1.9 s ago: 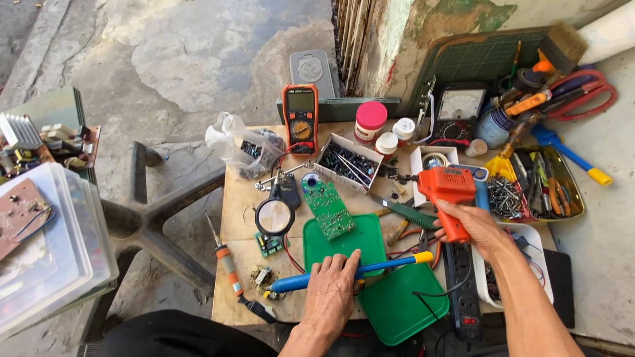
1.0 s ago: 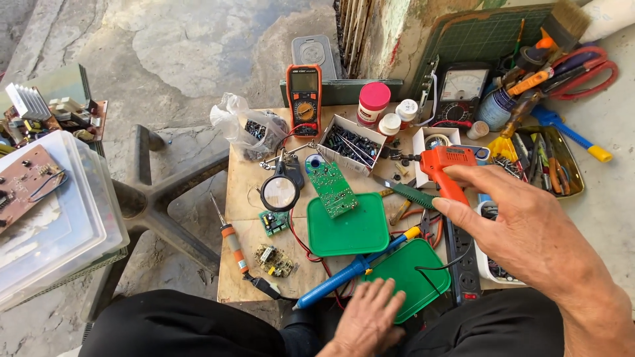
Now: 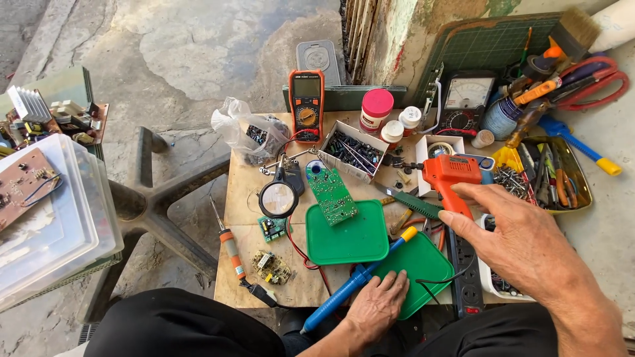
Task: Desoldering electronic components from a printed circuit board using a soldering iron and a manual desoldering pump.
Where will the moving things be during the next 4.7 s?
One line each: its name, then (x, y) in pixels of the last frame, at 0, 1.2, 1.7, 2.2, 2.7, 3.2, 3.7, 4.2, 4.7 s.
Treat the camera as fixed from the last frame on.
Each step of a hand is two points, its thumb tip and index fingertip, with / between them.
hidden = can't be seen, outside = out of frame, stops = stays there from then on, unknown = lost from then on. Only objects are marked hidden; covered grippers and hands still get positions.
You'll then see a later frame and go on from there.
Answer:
left hand: (395, 305)/(407, 278) (318, 206)/(310, 196) (327, 212)/(311, 197) (328, 212)/(309, 200) (327, 212)/(308, 203) (325, 210)/(311, 199) (327, 211)/(312, 201) (327, 213)/(312, 202) (319, 208)/(311, 196)
right hand: (446, 221)/(451, 195) (329, 217)/(350, 189) (342, 181)/(341, 183) (335, 169)/(331, 182) (335, 171)/(331, 183) (333, 182)/(328, 183) (335, 186)/(333, 188) (335, 179)/(332, 185) (352, 170)/(348, 173)

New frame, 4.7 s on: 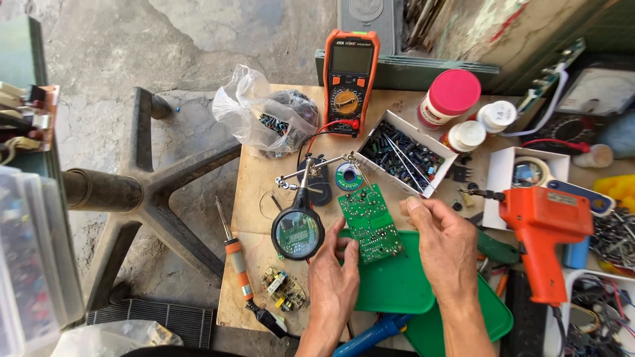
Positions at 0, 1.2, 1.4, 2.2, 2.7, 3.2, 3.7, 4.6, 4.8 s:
orange soldering gun: (545, 219) (545, 215) (585, 223) outside outside (496, 335) (467, 309) stops
blue desoldering pump with yellow cap: (389, 325) outside outside outside outside (290, 326) (325, 226) (320, 219) (319, 219)
left hand: (353, 242)/(343, 216) outside/(381, 356) outside outside outside (314, 316)/(314, 270) (356, 207)/(336, 196) (343, 197)/(326, 187) (342, 196)/(326, 186)
right hand: (410, 206)/(401, 204) (526, 236)/(524, 249) (562, 256)/(551, 270) outside/(573, 335) outside/(617, 336) (449, 340)/(447, 341) (421, 313)/(417, 319) (418, 309)/(424, 314) (418, 307)/(425, 312)

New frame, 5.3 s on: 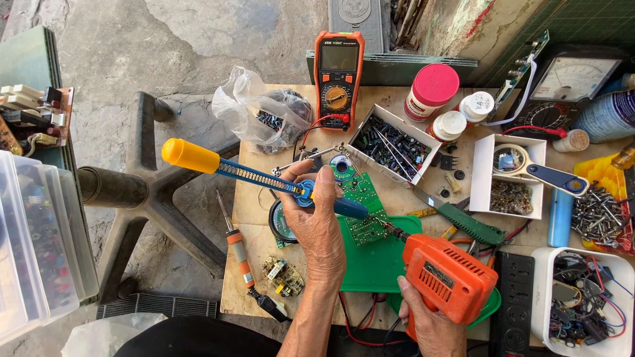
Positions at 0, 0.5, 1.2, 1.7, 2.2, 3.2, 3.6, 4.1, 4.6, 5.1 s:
blue desoldering pump with yellow cap: (305, 191) (303, 192) (305, 189) (306, 186) (311, 174) (317, 170) (319, 166) (319, 165) (323, 165) (300, 171)
left hand: (325, 172)/(310, 165) (324, 171)/(309, 164) (323, 169)/(311, 161) (325, 166)/(312, 158) (329, 153)/(312, 141) (338, 151)/(321, 137) (341, 147)/(327, 134) (341, 148)/(329, 135) (347, 150)/(334, 136) (324, 151)/(300, 127)
right hand: (404, 280)/(407, 292) (403, 280)/(406, 296) (402, 281)/(407, 288) (402, 280)/(406, 283) (402, 279)/(405, 286) (401, 280)/(404, 283) (400, 280)/(403, 279) (400, 280)/(403, 286) (399, 280)/(402, 275) (408, 286)/(411, 278)

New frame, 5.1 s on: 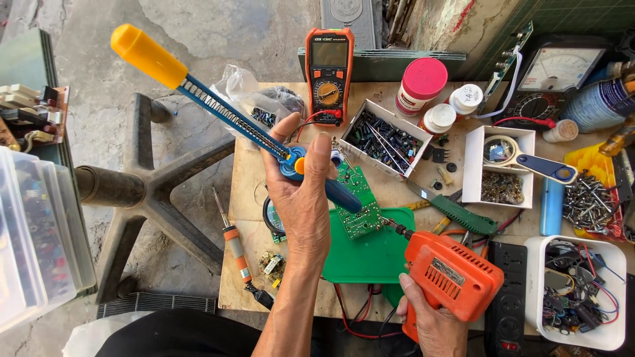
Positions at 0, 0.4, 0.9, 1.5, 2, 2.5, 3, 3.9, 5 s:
orange soldering gun: (452, 275) (554, 281) (582, 300) (492, 289) (466, 294) (518, 290) (454, 277) (444, 276) (439, 271)
blue desoldering pump with yellow cap: (295, 163) (367, 317) (364, 353) (372, 353) (370, 354) outside (274, 216) (296, 184) (294, 186)
left hand: (317, 141)/(295, 121) (386, 319)/(378, 293) outside/(363, 342) outside/(408, 336) outside/(396, 342) outside (306, 209)/(288, 179) (317, 170)/(301, 159) (317, 173)/(301, 163)
right hand: (405, 277)/(408, 269) (482, 276)/(481, 266) (497, 295)/(492, 278) (437, 295)/(431, 279) (413, 305)/(406, 297) (457, 287)/(458, 281) (408, 282)/(408, 298) (399, 279)/(401, 294) (394, 275)/(400, 277)

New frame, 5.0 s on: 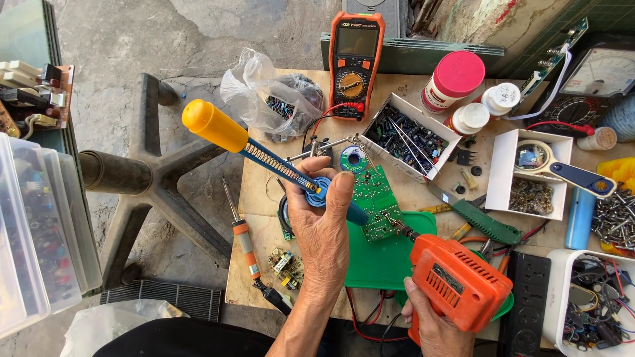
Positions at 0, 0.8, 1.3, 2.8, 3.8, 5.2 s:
blue desoldering pump with yellow cap: (317, 190) (317, 191) (318, 186) (323, 178) (322, 173) (346, 162)
left hand: (345, 178)/(325, 164) (345, 177)/(325, 164) (342, 171)/(326, 157) (343, 160)/(329, 149) (341, 157)/(328, 146) (372, 146)/(357, 133)

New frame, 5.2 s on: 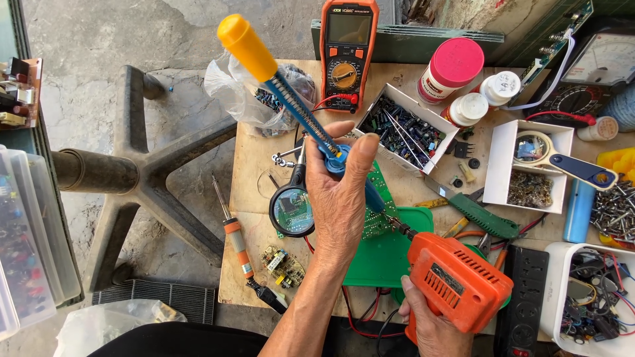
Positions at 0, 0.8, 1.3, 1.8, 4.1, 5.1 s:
orange soldering gun: (458, 282) (484, 293) (516, 299) (582, 274) (544, 190) (544, 190)
blue desoldering pump with yellow cap: (337, 159) (289, 172) (374, 267) (396, 296) (397, 316) hidden
large green circuit board: (377, 203) (377, 203) (377, 203) (377, 203) (377, 203) (363, 197)
left hand: (364, 142)/(349, 128) (312, 144)/(290, 113) (427, 265)/(391, 223) (429, 306)/(396, 261) (390, 317)/(385, 300) (371, 227)/(335, 198)
right hand: (408, 280)/(415, 282) (427, 283)/(441, 275) (469, 295)/(460, 296) (558, 284)/(521, 275) unknown

